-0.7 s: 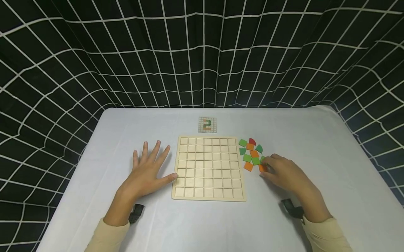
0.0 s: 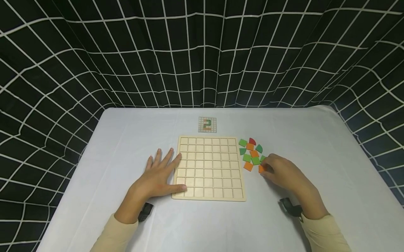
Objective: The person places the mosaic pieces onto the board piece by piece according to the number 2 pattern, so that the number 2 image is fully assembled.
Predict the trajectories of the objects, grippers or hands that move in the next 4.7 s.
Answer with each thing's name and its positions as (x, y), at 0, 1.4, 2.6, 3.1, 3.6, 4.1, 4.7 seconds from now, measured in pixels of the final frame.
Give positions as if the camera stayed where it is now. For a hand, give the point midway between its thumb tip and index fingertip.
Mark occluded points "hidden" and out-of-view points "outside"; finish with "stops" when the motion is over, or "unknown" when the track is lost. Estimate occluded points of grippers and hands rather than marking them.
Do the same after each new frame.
orange square tile: (261, 169) (232, 157) (214, 150) (207, 148) (203, 148) stops
right hand: (266, 172) (236, 160) (217, 152) (211, 151) (206, 150) (203, 151) (223, 149)

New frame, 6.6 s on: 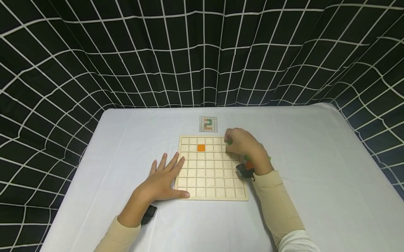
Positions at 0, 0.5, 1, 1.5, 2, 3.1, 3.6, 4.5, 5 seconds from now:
light green square tile: (230, 141) (226, 143) (223, 143) (215, 146) (209, 148) stops
dark green quarter-circle tile: (244, 150) (244, 150) (244, 150) (244, 150) (244, 150) (243, 150) (245, 142) (240, 139) (235, 141)
right hand: (231, 145) (229, 145) (224, 145) (216, 149) (212, 149) (248, 151) (247, 143) (240, 143) (236, 147)

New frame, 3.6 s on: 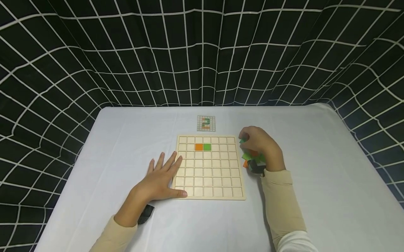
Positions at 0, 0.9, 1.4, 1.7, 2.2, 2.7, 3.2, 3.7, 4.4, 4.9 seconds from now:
dark green quarter-circle tile: (242, 141) (238, 138) (233, 141) (229, 142) (222, 143) (219, 144) (216, 145) stops
right hand: (245, 142) (238, 142) (233, 146) (230, 147) (222, 147) (218, 148) (216, 148) (219, 147) (264, 159) (266, 161)

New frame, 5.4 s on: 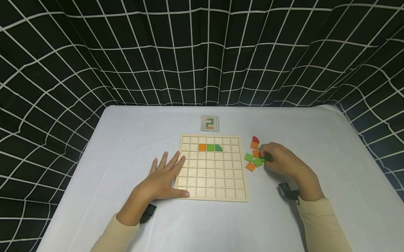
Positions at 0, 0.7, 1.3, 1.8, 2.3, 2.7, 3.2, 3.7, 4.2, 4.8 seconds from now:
light green square tile: (266, 159) (255, 159) (247, 162) (238, 160) (230, 160) (226, 159) (221, 157) stops
right hand: (269, 162) (259, 163) (251, 164) (243, 163) (233, 162) (229, 162) (226, 159) (223, 159) (221, 157) (226, 162)

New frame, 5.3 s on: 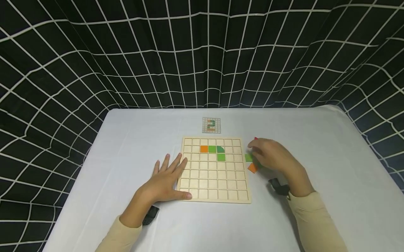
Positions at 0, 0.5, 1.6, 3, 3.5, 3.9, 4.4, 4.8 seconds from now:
dark green quarter-circle tile: (264, 149) (264, 148) (269, 153) (247, 160) (237, 163) (229, 166) (222, 165) (221, 166)
right hand: (255, 152) (269, 148) (270, 156) (251, 161) (240, 165) (230, 167) (225, 165) (225, 165)

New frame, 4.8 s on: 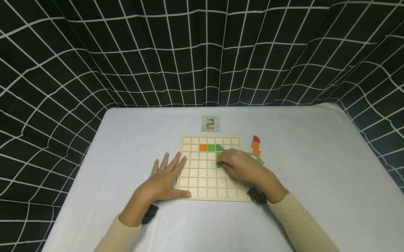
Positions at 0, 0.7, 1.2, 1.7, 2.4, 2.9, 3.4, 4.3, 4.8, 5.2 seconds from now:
light green square tile: (260, 161) (259, 162) (258, 162) (256, 162) (246, 162) (235, 162) (225, 165) (213, 163) stops
right hand: (224, 164) (268, 165) (265, 164) (262, 165) (253, 166) (241, 165) (233, 169) (223, 169) (230, 156) (259, 140)

